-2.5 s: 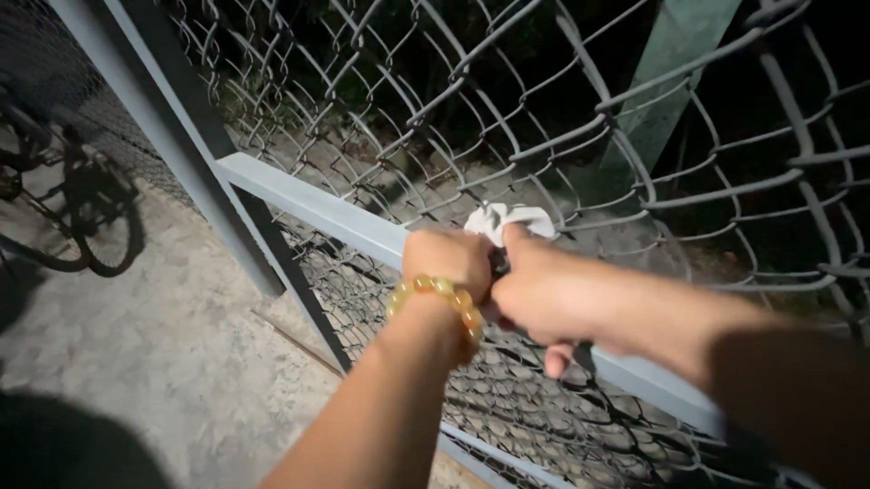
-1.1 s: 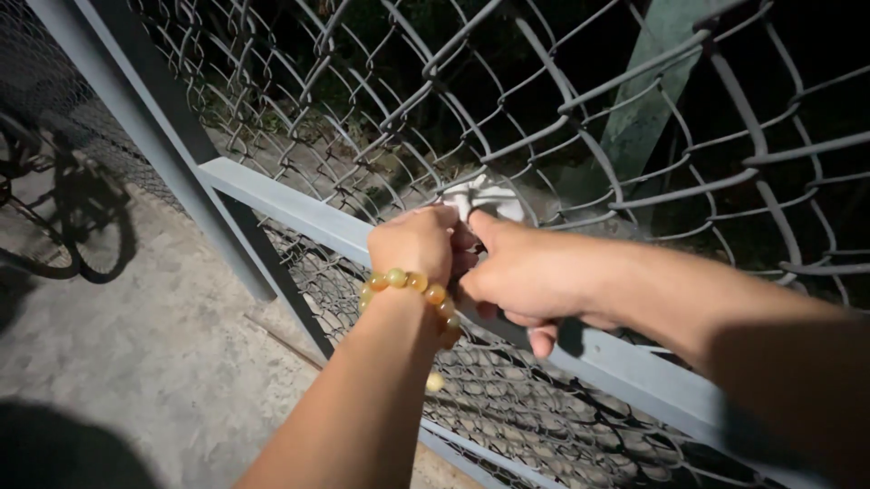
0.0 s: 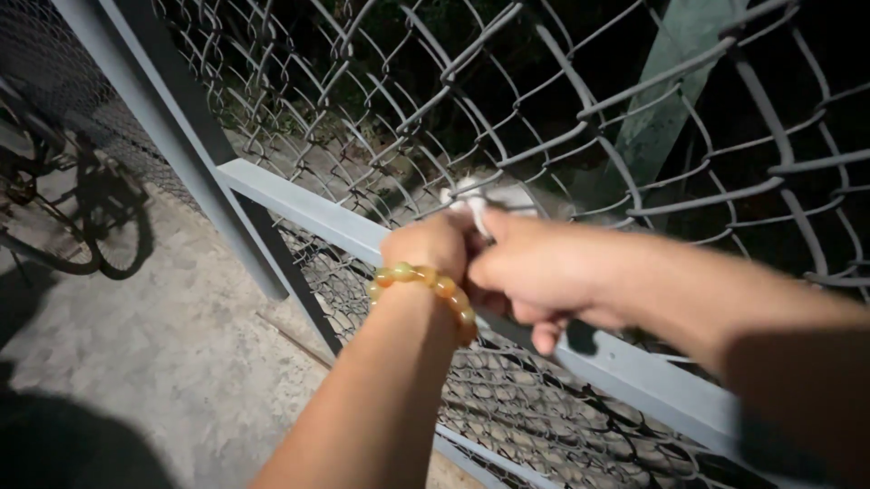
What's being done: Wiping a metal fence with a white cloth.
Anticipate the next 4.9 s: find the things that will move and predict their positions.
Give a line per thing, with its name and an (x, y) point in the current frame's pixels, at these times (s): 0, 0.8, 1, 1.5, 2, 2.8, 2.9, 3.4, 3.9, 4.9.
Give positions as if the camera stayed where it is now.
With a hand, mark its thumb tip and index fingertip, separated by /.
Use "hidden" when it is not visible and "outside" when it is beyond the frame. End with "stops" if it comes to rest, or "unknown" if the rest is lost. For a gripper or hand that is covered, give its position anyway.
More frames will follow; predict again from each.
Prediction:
white cloth: (484, 202) (475, 192) (491, 224) (478, 206) (477, 215) (459, 177) (451, 162) (463, 198) (465, 182) (446, 195)
left hand: (465, 221)/(477, 241) (456, 209)/(471, 225) (480, 234)/(473, 264) (468, 226)/(480, 244) (428, 199)/(426, 200) (429, 181)/(431, 178) (411, 158)/(418, 157) (435, 236)/(424, 251) (465, 215)/(462, 238) (419, 204)/(415, 205)
right hand: (472, 275)/(467, 245) (466, 274)/(451, 241) (498, 296)/(501, 242) (470, 277)/(459, 243) (475, 276)/(463, 261) (462, 260)/(440, 231) (457, 249)/(434, 204) (467, 269)/(461, 231) (479, 263)/(479, 196) (461, 282)/(436, 233)

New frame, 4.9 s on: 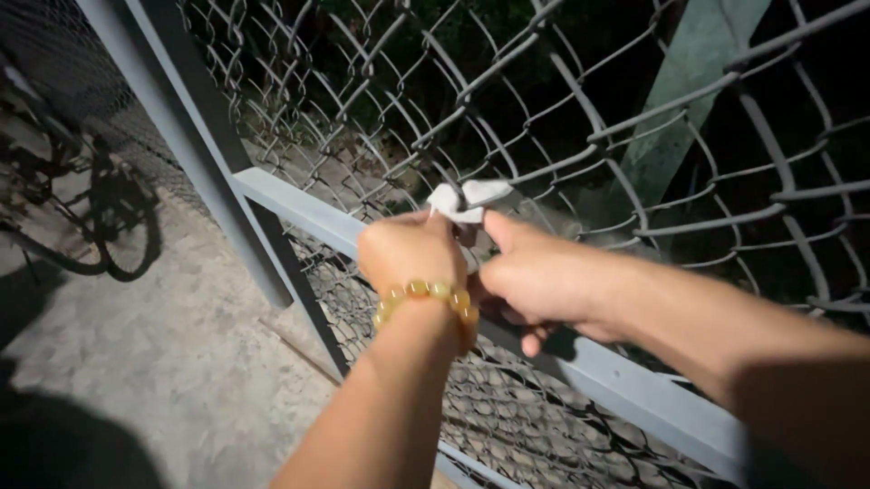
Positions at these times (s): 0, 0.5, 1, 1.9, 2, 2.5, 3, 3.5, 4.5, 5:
white cloth: (465, 202) (470, 201) (496, 183) (485, 175) (485, 178) (479, 196) (503, 213) (484, 207) (473, 225) (471, 203)
left hand: (439, 211)/(434, 211) (446, 215)/(444, 223) (463, 199)/(460, 204) (410, 172)/(422, 182) (443, 160)/(448, 179) (438, 203)/(436, 215) (468, 225)/(464, 238) (467, 249)/(456, 265) (441, 223)/(428, 223) (427, 219)/(436, 216)
right hand: (478, 286)/(453, 239) (480, 281)/(459, 231) (491, 263)/(468, 196) (471, 238)/(470, 231) (473, 248)/(457, 234) (473, 280)/(451, 239) (495, 296)/(484, 270) (490, 277)/(479, 238) (478, 296)/(490, 232) (452, 272)/(463, 254)

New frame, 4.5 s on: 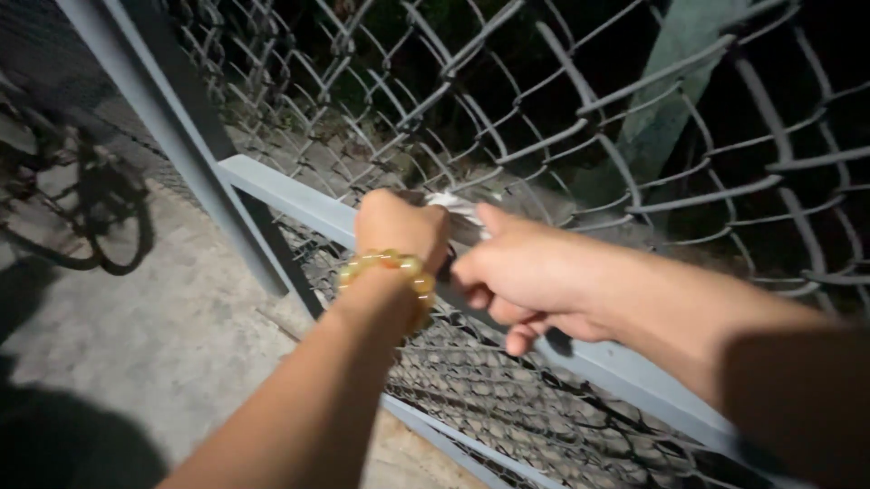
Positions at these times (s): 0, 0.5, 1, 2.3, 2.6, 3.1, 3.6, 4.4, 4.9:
white cloth: (459, 212) (455, 189) (450, 214) (443, 196) (444, 192) (436, 194) (416, 208) (422, 199) (422, 200)
left hand: (427, 210)/(414, 211) (411, 206)/(421, 203) (411, 213)/(396, 199) (424, 203)/(419, 204) (427, 217)/(426, 204) (434, 214)/(431, 208) (367, 197)/(357, 205) (401, 195)/(359, 204) (375, 178)/(362, 190)
right hand: (464, 285)/(477, 218) (436, 261)/(448, 242) (457, 280)/(463, 258) (447, 269)/(453, 247) (460, 278)/(449, 248) (441, 267)/(452, 252) (437, 257)/(451, 248) (452, 251)/(464, 242) (454, 250)/(465, 239)

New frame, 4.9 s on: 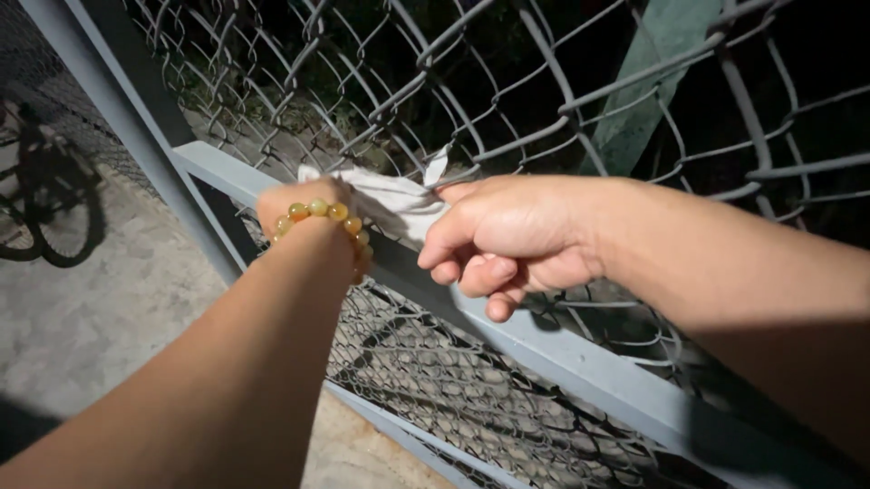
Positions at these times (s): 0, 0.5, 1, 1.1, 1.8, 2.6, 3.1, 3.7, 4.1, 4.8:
white cloth: (394, 202) (414, 203) (408, 203) (405, 200) (405, 192) (431, 178) (430, 175) (414, 231) (412, 211) (435, 212)
left hand: (344, 177)/(331, 189) (379, 185)/(374, 187) (360, 186)/(359, 202) (354, 176)/(350, 184) (375, 198)/(370, 213) (413, 181)/(409, 175) (400, 151)/(398, 158) (361, 229)/(355, 231) (365, 215)/(344, 222) (407, 205)/(401, 225)
right hand: (427, 259)/(438, 247) (427, 260)/(437, 242) (425, 261)/(440, 246) (416, 258)/(432, 249) (414, 257)/(435, 246) (423, 276)/(399, 210) (411, 265)/(426, 246) (442, 259)/(451, 223) (444, 250)/(474, 188) (436, 245)/(439, 245)

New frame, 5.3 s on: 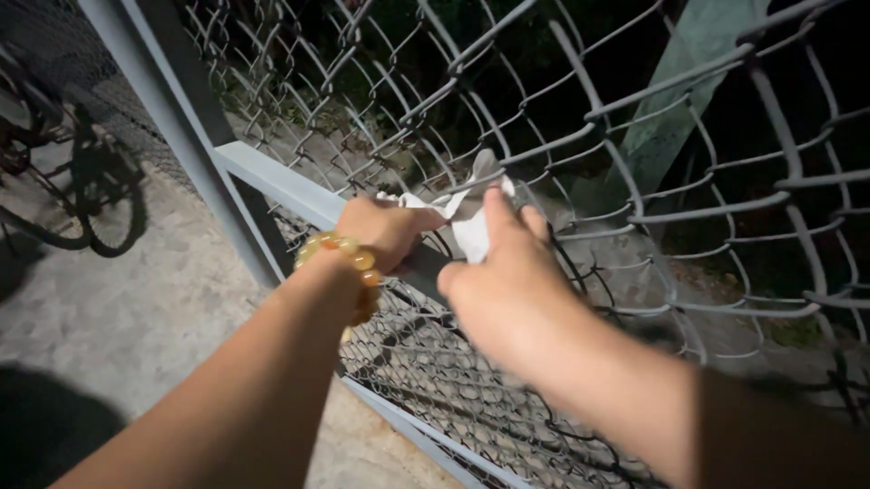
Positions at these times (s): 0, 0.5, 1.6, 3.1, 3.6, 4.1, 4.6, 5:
white cloth: (465, 215) (448, 220) (439, 231) (439, 232) (417, 241) (451, 230) (445, 222) (442, 229)
left hand: (436, 220)/(413, 238) (413, 210)/(402, 222) (388, 215)/(376, 216) (358, 229)/(364, 211) (355, 234)/(334, 222) (391, 204)/(387, 193) (393, 210)/(384, 210) (393, 217)/(390, 213)
right hand: (454, 281)/(508, 197) (458, 276)/(483, 197) (453, 285)/(475, 254) (453, 283)/(467, 254) (454, 290)/(473, 250) (465, 291)/(484, 241) (457, 282)/(471, 242) (444, 289)/(473, 254)

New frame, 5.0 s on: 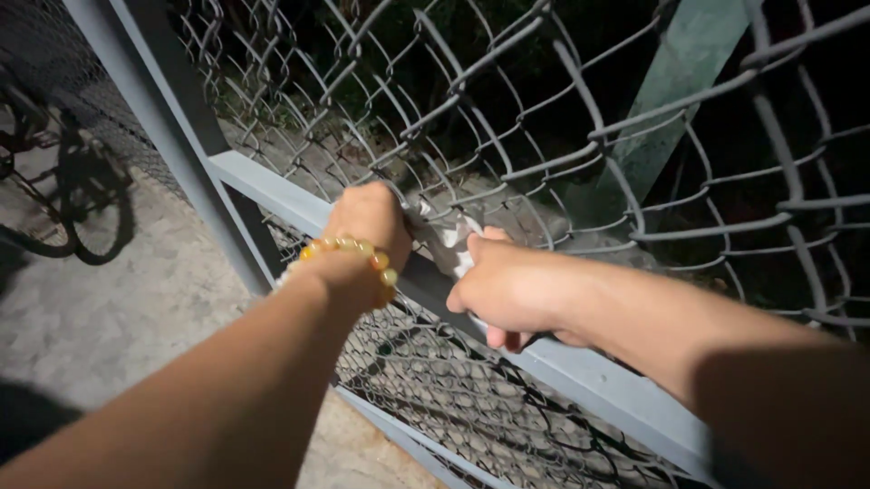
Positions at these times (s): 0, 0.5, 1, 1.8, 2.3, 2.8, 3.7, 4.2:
white cloth: (443, 236) (461, 225) (468, 238) (445, 242) (465, 234) (459, 226) (444, 204) (454, 194)
left hand: (394, 224)/(390, 220) (439, 235)/(442, 250) (424, 239)/(420, 250) (399, 245)/(394, 258) (409, 242)/(407, 249) (436, 250)/(420, 258) (416, 183)/(417, 187) (437, 191)/(431, 198)
right hand: (448, 297)/(475, 261) (490, 280)/(488, 234) (474, 300)/(496, 261) (460, 304)/(475, 219) (500, 288)/(489, 234) (485, 288)/(477, 247) (468, 265)/(454, 208) (472, 259)/(446, 241)

